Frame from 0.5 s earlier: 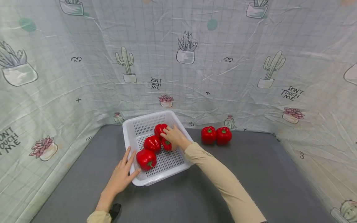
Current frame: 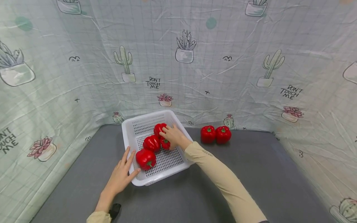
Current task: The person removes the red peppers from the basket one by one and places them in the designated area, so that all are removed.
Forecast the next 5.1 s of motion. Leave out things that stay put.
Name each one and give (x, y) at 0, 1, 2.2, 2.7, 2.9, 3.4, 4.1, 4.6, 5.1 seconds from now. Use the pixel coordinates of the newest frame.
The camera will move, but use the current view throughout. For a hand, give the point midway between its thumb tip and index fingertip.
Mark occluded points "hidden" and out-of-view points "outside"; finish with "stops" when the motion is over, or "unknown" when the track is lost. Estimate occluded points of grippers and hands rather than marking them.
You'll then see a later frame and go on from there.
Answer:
red bell pepper: (166, 144) (164, 140) (177, 143) (186, 144) (190, 145) (203, 145) (212, 146) stops
right hand: (163, 142) (161, 139) (174, 144) (183, 145) (188, 145) (202, 145) (210, 146) stops

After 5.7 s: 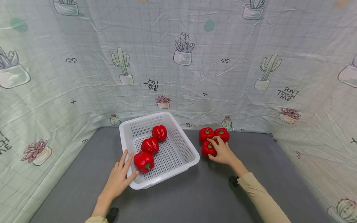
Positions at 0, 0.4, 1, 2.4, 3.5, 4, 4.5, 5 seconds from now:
right hand: (207, 148) (206, 149) (207, 148) (196, 145) (164, 133) (150, 132) (142, 138) (140, 149)

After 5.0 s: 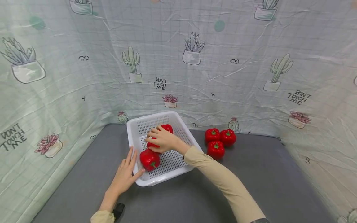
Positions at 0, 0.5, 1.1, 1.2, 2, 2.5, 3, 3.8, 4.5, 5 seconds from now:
large red bell pepper: (150, 159) (150, 160) (150, 160) (150, 160) (153, 160) (153, 159) (153, 156) (156, 153) (164, 156) (170, 157)
right hand: (146, 146) (148, 162) (150, 164) (150, 163) (152, 162) (151, 163) (151, 160) (153, 157) (162, 161) (166, 163)

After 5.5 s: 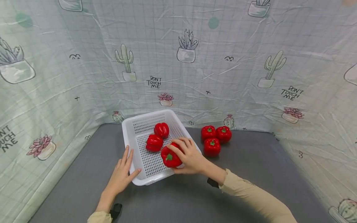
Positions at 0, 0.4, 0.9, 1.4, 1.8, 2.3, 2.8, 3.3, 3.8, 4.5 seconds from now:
large red bell pepper: (172, 155) (181, 155) (193, 157) (208, 156) (222, 157) (236, 154) (234, 153) (232, 150) (230, 148) (228, 148)
right hand: (168, 158) (179, 156) (190, 158) (205, 158) (219, 157) (233, 154) (234, 151) (231, 149) (228, 147) (225, 148)

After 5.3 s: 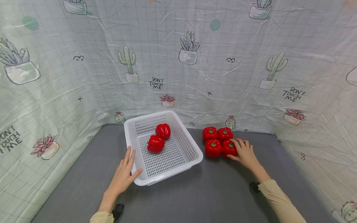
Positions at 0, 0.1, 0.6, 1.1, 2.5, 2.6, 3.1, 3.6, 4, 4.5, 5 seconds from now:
right hand: (228, 148) (228, 149) (228, 149) (224, 147) (186, 131) (183, 128) (169, 115) (158, 115) (158, 120) (159, 124) (159, 128)

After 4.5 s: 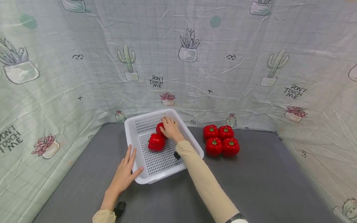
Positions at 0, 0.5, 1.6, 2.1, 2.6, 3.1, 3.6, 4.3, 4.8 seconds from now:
red bell pepper: (163, 130) (163, 130) (164, 133) (164, 134) (163, 133) (162, 130) (162, 126) (166, 123) (172, 129)
right hand: (159, 123) (159, 126) (160, 131) (159, 133) (159, 133) (157, 130) (158, 128) (161, 125) (167, 130)

